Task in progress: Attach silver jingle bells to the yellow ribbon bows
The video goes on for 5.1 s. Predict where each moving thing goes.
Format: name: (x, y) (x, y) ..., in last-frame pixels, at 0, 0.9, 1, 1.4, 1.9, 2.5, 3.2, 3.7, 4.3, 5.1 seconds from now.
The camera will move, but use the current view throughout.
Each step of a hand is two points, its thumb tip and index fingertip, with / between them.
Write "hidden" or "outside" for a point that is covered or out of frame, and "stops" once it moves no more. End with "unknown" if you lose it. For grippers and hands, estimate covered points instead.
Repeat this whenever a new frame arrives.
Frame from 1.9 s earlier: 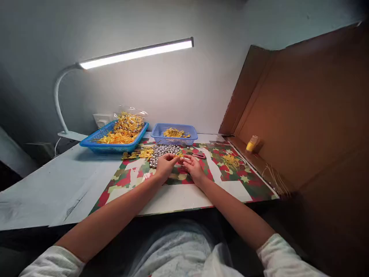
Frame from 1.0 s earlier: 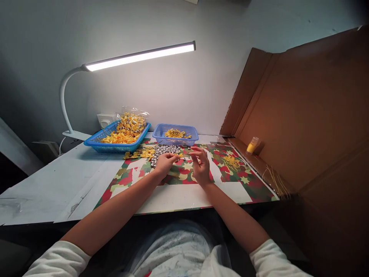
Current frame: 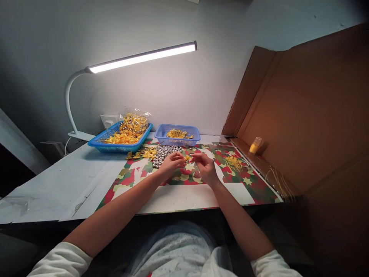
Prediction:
thin pink hook tool: (203, 156) (186, 172) stops
right hand: (196, 159)/(191, 156) (192, 164)/(187, 166) stops

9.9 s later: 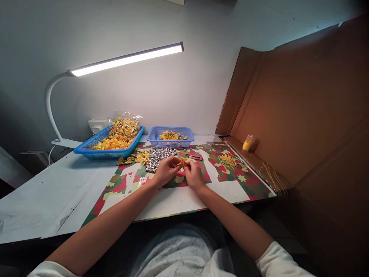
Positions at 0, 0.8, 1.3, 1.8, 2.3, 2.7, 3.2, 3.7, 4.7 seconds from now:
yellow ribbon bow with bell: (182, 162) (182, 160) (181, 164) (182, 168) (183, 172) (181, 172) (181, 172) (181, 168) (175, 166)
left hand: (184, 166)/(182, 164) (182, 162)/(180, 166) (180, 168)/(180, 169) (179, 168)/(180, 170) (181, 174)/(177, 177) (179, 172)/(180, 173) (176, 172)/(179, 174) (175, 152)/(173, 161) (174, 163)/(178, 155)
right hand: (185, 166)/(183, 167) (187, 162)/(187, 160) (184, 163)/(182, 163) (183, 164)/(180, 166) (205, 151)/(203, 152) (203, 151)/(202, 152) (188, 143)/(187, 144) (182, 148)/(181, 149) (177, 164)/(174, 165)

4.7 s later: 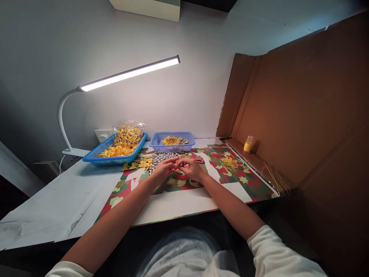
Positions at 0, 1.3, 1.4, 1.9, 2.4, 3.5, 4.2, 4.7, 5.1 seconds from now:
left hand: (176, 166)/(180, 159) (180, 171)/(181, 172) (180, 170)/(180, 173) (179, 165)/(177, 170) (178, 165)/(176, 170) stops
right hand: (179, 168)/(176, 169) (177, 166)/(176, 166) (176, 166)/(175, 166) (177, 167)/(177, 164) (181, 164)/(181, 165) stops

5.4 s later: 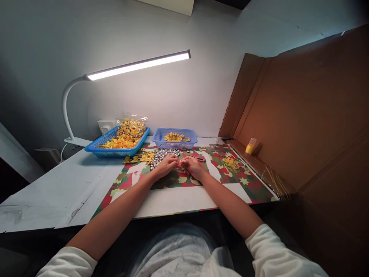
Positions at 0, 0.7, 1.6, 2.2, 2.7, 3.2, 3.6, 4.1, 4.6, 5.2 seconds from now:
yellow ribbon bow with bell: (180, 168) (180, 165) (181, 166) (183, 167) (185, 166) (187, 165) (186, 167) stops
left hand: (177, 162)/(178, 169) (181, 160)/(176, 167) (180, 162)/(180, 164) (182, 160)/(179, 163) (182, 164)/(181, 166) (187, 163)/(185, 165) (187, 166)/(183, 168) (188, 168)/(184, 169) (187, 159)/(184, 161) (191, 156)/(188, 162)
right hand: (181, 159)/(184, 161) (185, 157)/(186, 157) (183, 159)/(184, 162) (181, 160)/(183, 162) (187, 156)/(189, 158) (189, 155)/(189, 158) (193, 153)/(192, 156) (195, 150)/(195, 153) (193, 150)/(193, 152) (190, 156)/(191, 159)

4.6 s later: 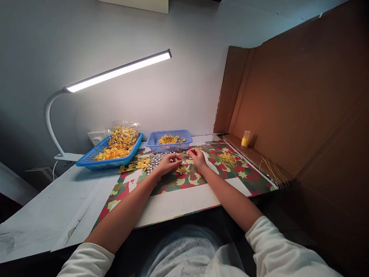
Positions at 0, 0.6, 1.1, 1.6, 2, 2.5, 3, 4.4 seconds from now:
left hand: (183, 161)/(181, 163) (186, 157)/(185, 163) (185, 157)/(184, 163) (182, 155)/(182, 158) (182, 154)/(182, 157) (183, 155)/(184, 158) (182, 153)/(183, 157) (176, 148)/(177, 151)
right hand: (189, 151)/(188, 153) (187, 157)/(187, 160) (182, 163)/(185, 167) (182, 167)/(183, 170) (182, 169)/(183, 173) (182, 169)/(182, 172) (182, 170)/(181, 171) (182, 173)/(181, 173)

